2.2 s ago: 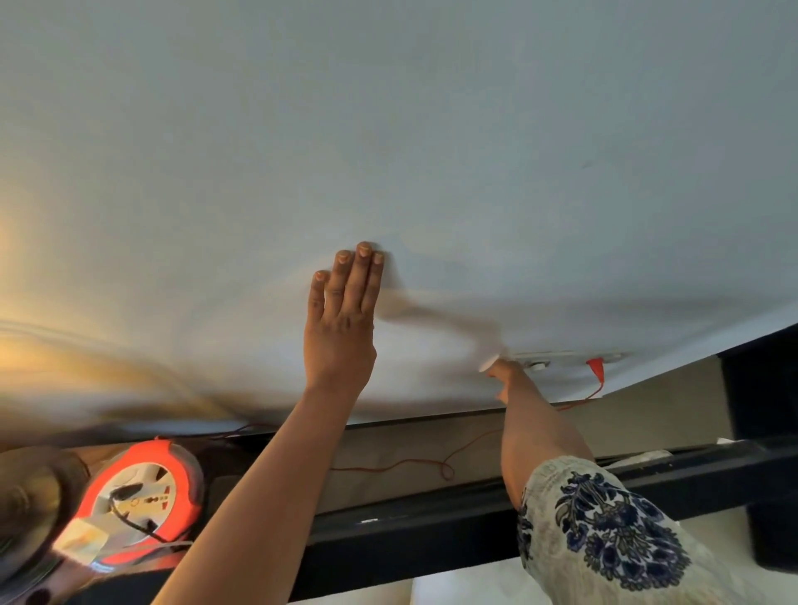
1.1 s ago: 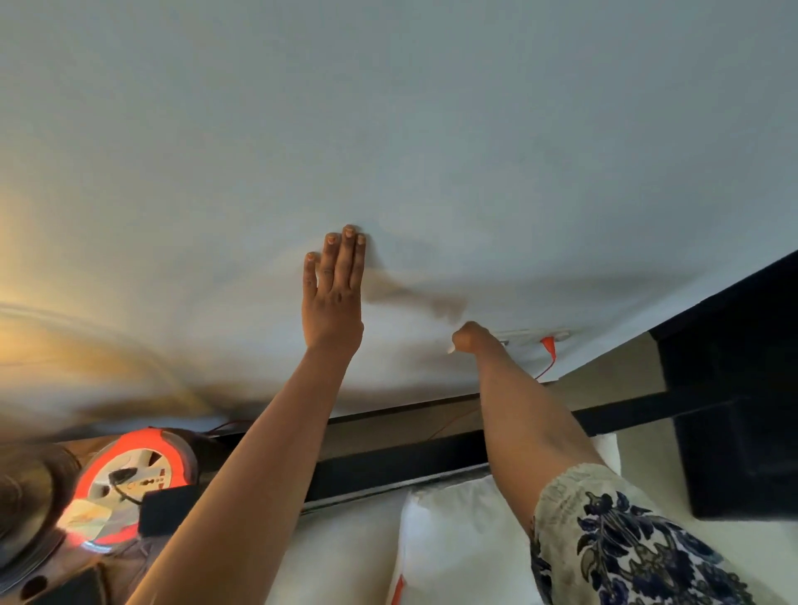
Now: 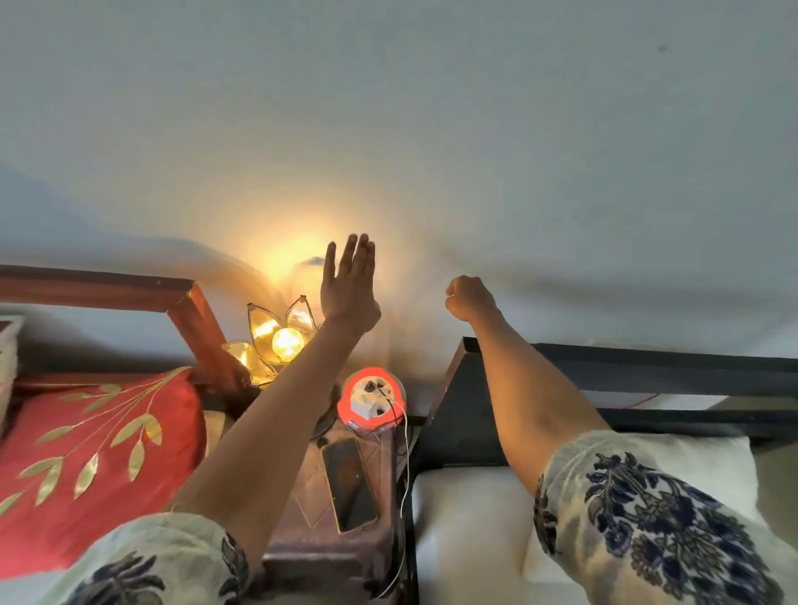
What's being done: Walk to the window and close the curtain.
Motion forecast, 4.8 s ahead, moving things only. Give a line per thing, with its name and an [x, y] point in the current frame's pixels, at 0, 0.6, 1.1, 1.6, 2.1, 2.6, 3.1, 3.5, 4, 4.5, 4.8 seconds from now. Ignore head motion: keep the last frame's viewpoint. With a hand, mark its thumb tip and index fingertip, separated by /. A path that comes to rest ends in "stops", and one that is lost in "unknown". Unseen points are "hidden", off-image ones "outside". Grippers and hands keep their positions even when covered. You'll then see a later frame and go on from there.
left hand: [371, 291]/[367, 237] [252, 341]/[224, 287] outside unknown
right hand: [460, 302]/[453, 298] [345, 316]/[346, 314] [76, 305]/[80, 304] outside unknown

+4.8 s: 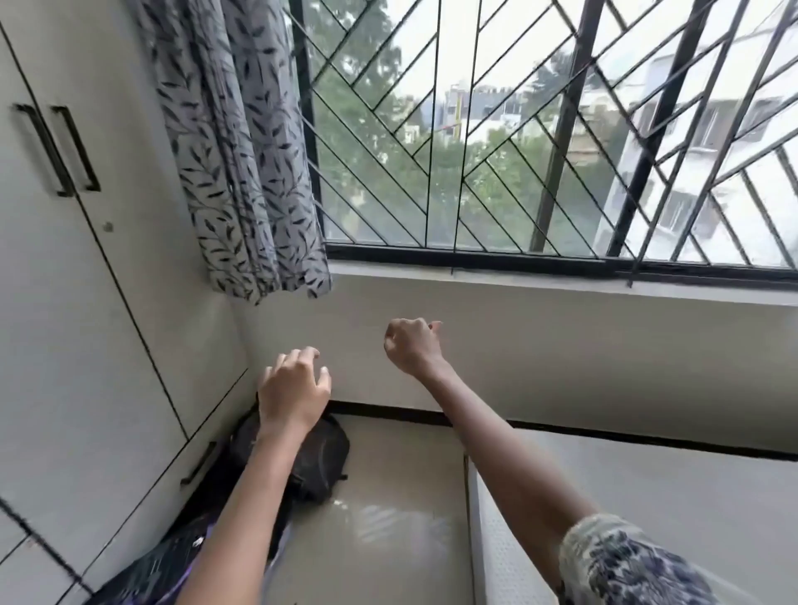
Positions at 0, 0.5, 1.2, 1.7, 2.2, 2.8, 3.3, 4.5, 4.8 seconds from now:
left hand: [323, 365]/[317, 353] [397, 266]/[390, 251] [499, 181]/[505, 155] [527, 184]/[530, 183] [533, 175]/[533, 177] [612, 180]/[621, 173] [722, 192]/[729, 187] outside outside
right hand: [398, 335]/[393, 341] [439, 255]/[436, 259] [511, 216]/[512, 220] [553, 201]/[558, 188] [558, 202]/[556, 201] [600, 192]/[612, 184] [745, 200]/[746, 206] outside outside

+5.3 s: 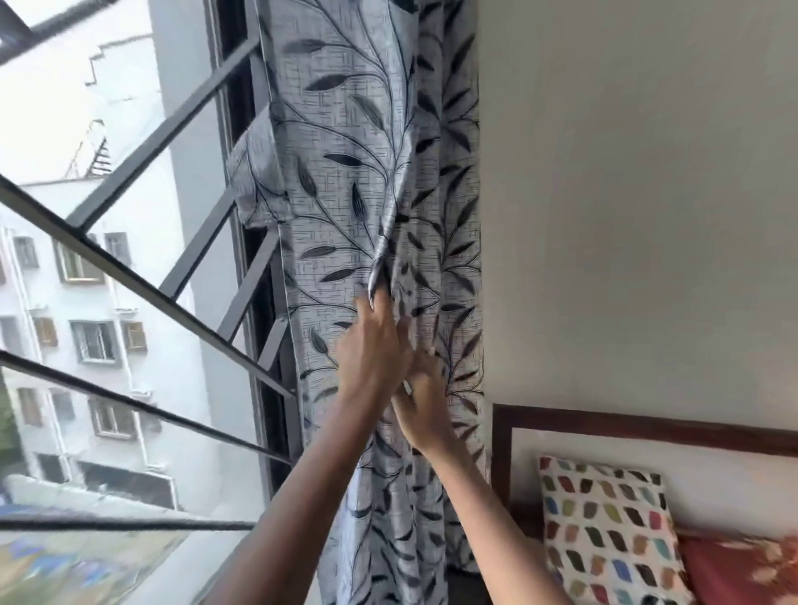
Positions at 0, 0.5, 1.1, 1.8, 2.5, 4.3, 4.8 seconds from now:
grey leaf-print curtain: [362, 268] [369, 242] [328, 234] [165, 179] hidden [158, 165] [109, 141]
grey leaf-print curtain: [461, 274] [461, 274] [461, 274] [461, 274] [461, 274] [409, 172] [405, 166]
left hand: [400, 315]/[376, 278] [425, 307]/[400, 274] [327, 326]/[350, 260] [291, 334]/[290, 296] outside [364, 271]/[325, 252] [353, 259]/[313, 207]
right hand: [385, 360]/[376, 366] [391, 351]/[396, 332] [416, 311]/[468, 282] [280, 265]/[304, 279] outside [409, 272]/[441, 249] [406, 205]/[444, 209]

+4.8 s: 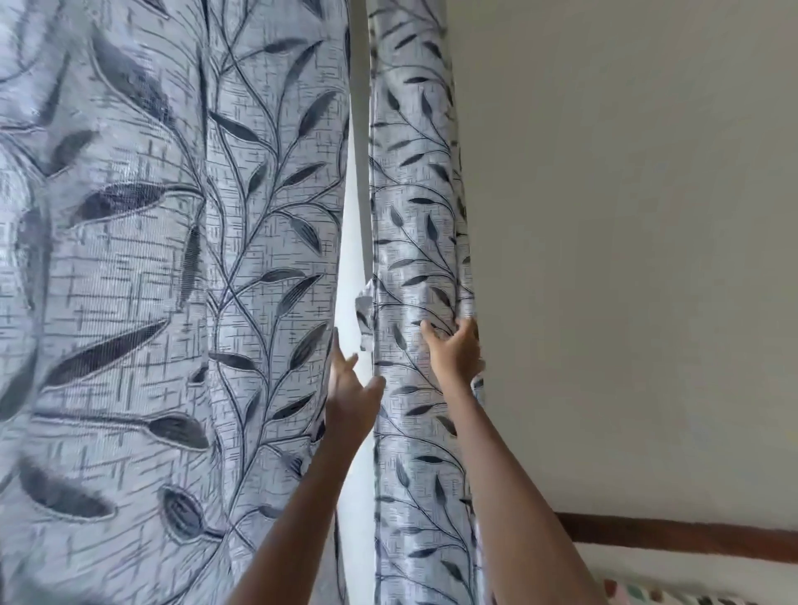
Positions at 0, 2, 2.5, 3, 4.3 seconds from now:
grey leaf-print curtain: [421, 293] outside outside hidden hidden
right hand: [424, 320]/[460, 320] outside outside unknown

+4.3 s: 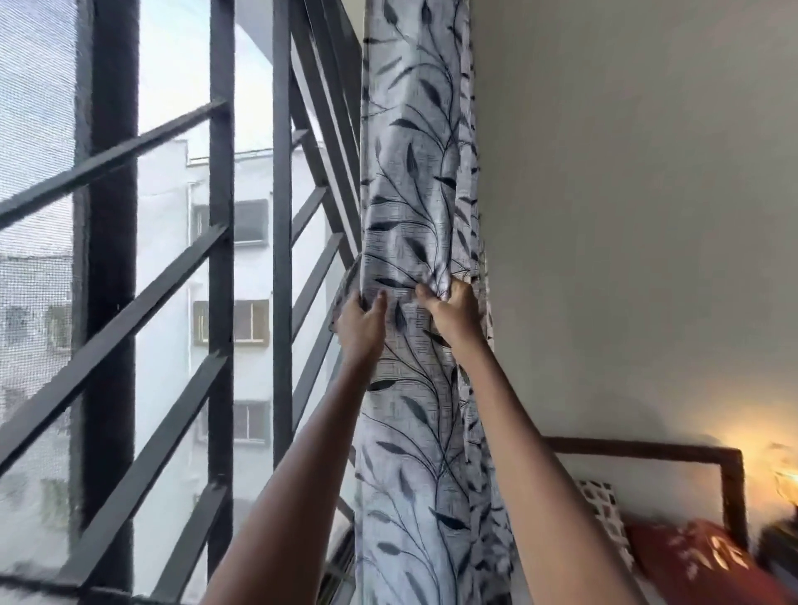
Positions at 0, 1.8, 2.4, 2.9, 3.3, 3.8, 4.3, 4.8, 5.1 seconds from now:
grey leaf-print curtain: [409, 287] [123, 32] outside outside outside hidden hidden hidden hidden
left hand: [389, 285]/[384, 295] outside outside [29, 371]/[62, 382] unknown
right hand: [416, 279]/[430, 281] [18, 168]/[142, 192] outside outside unknown

